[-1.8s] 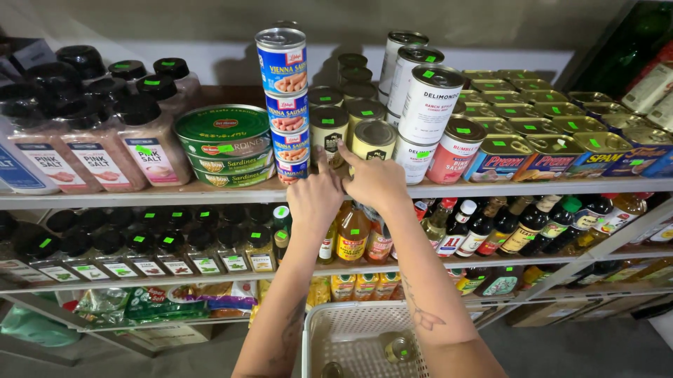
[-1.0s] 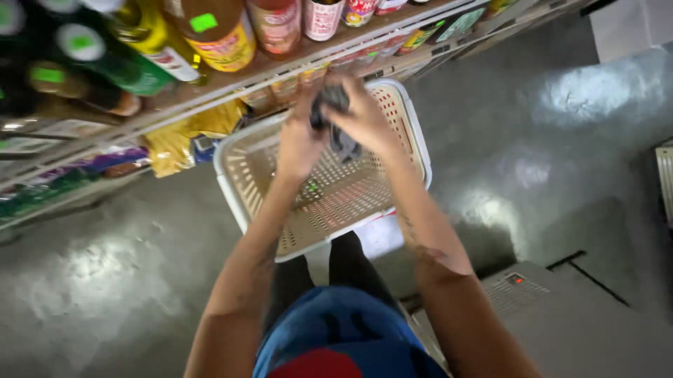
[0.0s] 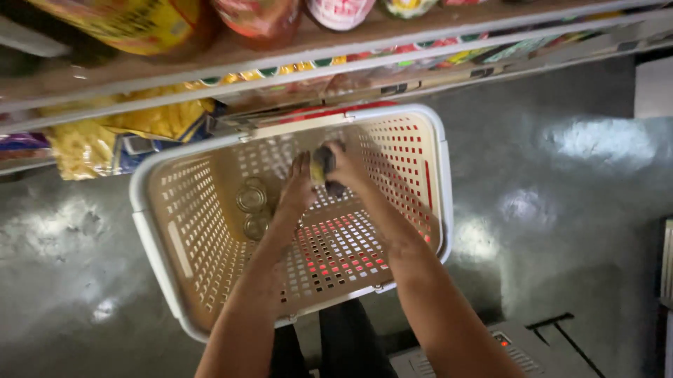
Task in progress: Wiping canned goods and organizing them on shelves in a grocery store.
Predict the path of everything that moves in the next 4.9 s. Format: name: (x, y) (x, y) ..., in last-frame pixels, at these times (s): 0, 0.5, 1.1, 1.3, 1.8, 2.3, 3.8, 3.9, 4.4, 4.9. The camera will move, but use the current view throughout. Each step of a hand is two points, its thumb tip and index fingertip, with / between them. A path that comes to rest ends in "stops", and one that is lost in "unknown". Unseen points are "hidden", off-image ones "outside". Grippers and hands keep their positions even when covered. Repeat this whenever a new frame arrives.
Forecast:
gray cleaning cloth: (329, 171) (349, 162) hidden hidden hidden hidden hidden hidden hidden outside
yellow corned beef can: (317, 170) (321, 191) hidden hidden hidden hidden hidden hidden hidden hidden
left hand: (314, 191)/(306, 155) (337, 197)/(324, 135) outside unknown
right hand: (321, 177)/(322, 143) (317, 155)/(320, 128) unknown

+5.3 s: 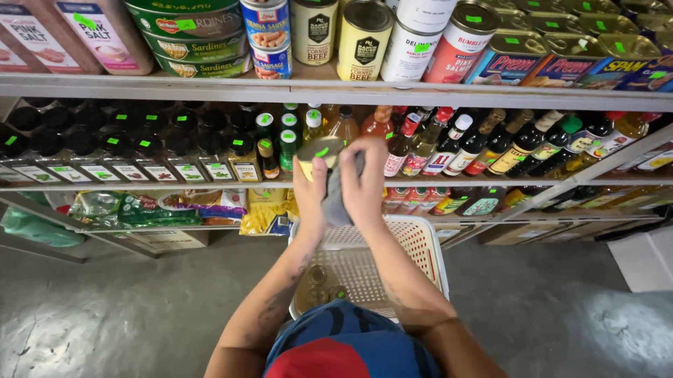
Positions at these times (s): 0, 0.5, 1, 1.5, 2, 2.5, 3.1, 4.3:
gray cleaning cloth: (339, 194) (336, 189) (353, 162) (340, 88) (344, 90) (341, 94) (338, 94) (329, 80)
yellow corned beef can: (320, 165) (320, 161) (344, 102) (326, 35) (323, 46) (322, 42) (320, 38) (314, 25)
yellow corned beef can: (314, 31) (314, 31) (314, 31) (314, 31) (314, 31) (314, 31) outside outside
left hand: (322, 151)/(297, 148) (325, 151)/(297, 142) (360, 148)/(321, 50) (322, 67)/(295, 26) (320, 70)/(297, 42) (320, 71)/(296, 56) (320, 66)/(299, 69) (316, 56)/(301, 42)
right hand: (340, 149)/(346, 151) (330, 171)/(346, 141) (326, 140)/(362, 98) (325, 76)/(355, 32) (328, 75)/(352, 54) (331, 72)/(350, 60) (328, 75)/(343, 62) (329, 84)/(324, 57)

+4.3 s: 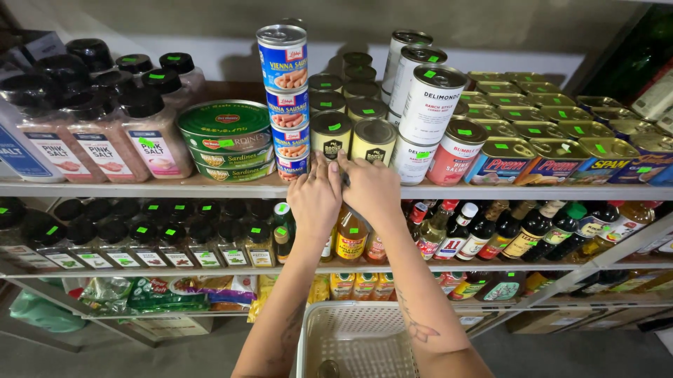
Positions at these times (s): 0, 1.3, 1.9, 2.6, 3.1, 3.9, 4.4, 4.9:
gray cleaning cloth: (344, 181) hidden hidden hidden hidden (346, 200) stops
yellow corned beef can: (330, 136) (331, 128) (333, 142) (333, 142) (332, 126) (334, 123) (334, 118) (334, 117)
yellow corned beef can: (327, 103) (336, 89) stops
yellow corned beef can: (326, 83) (335, 71) stops
left hand: (333, 164)/(320, 153) (336, 155)/(327, 143) (351, 49)/(322, 64) (344, 46)/(320, 61) (339, 124)/(339, 140) (330, 121)/(332, 141) (326, 120)/(336, 138) (332, 114)/(336, 132)
right hand: (344, 184)/(339, 162) (347, 174)/(349, 165) (364, 94)/(364, 90) (361, 83)/(359, 84) (346, 177)/(348, 173) (333, 182)/(343, 174) (337, 176)/(345, 170) (328, 175)/(341, 166)

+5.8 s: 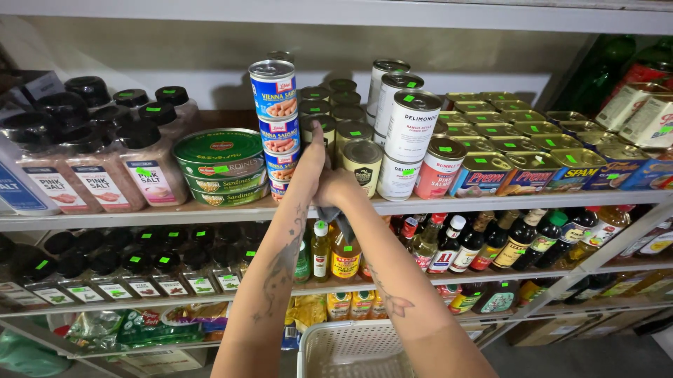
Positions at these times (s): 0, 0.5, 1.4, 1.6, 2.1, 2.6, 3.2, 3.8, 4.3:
gray cleaning cloth: (334, 217) (330, 213) (325, 211) (334, 216) (352, 146) (366, 94) (358, 97) (355, 98) (359, 91)
left hand: (310, 118)/(325, 151) (316, 120)/(328, 151) (305, 104)/(304, 125) (325, 94)/(327, 117) (333, 122)/(322, 117) (330, 125)/(330, 122) (331, 126)/(322, 118) (336, 137)/(326, 124) (329, 127)/(317, 120)
right hand: (311, 197)/(324, 184) (311, 191)/(323, 181) (323, 183)/(325, 184) (324, 182)/(327, 184) (331, 87)/(332, 97) (327, 91)/(333, 96) (324, 101)/(329, 103) (317, 100)/(319, 101) (323, 89)/(328, 88)

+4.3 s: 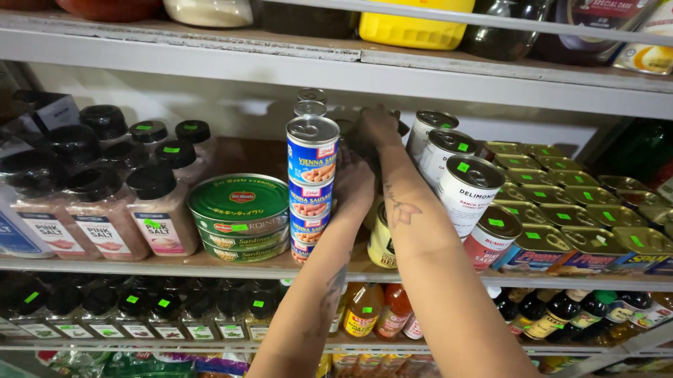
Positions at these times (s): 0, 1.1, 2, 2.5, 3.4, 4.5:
gray cleaning cloth: (400, 127) hidden hidden hidden outside outside
left hand: (363, 164)/(350, 155) (364, 195)/(355, 173) (357, 198)/(344, 177) (361, 208)/(357, 199) outside outside
right hand: (360, 123)/(365, 120) (374, 145)/(362, 147) (378, 156)/(377, 157) (381, 165)/(379, 161) outside outside

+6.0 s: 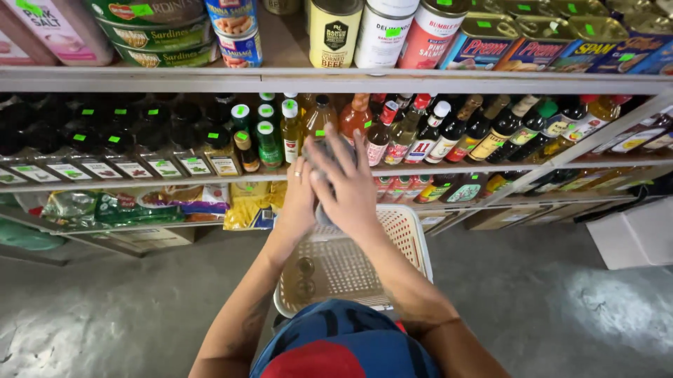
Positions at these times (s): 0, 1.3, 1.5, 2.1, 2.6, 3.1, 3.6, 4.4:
gray cleaning cloth: (331, 173) (313, 203) (314, 228) (314, 210) (343, 179) (319, 183) (351, 194) (339, 197)
yellow corned beef can: (314, 173) (291, 177) (293, 176) (287, 164) (291, 172) (301, 156) (322, 165) (310, 140)
left hand: (332, 194)/(317, 153) (288, 162)/(290, 149) (279, 147)/(274, 136) (267, 164)/(271, 153) (320, 185)/(280, 142) (324, 177)/(286, 132) (326, 153)/(308, 135) (328, 147)/(279, 123)
right hand: (311, 174)/(306, 146) (317, 149)/(309, 132) (328, 167)/(322, 158) (322, 164)/(312, 146) (352, 137)/(356, 127) (309, 184)/(318, 176) (347, 144)/(334, 134) (343, 156)/(355, 145)

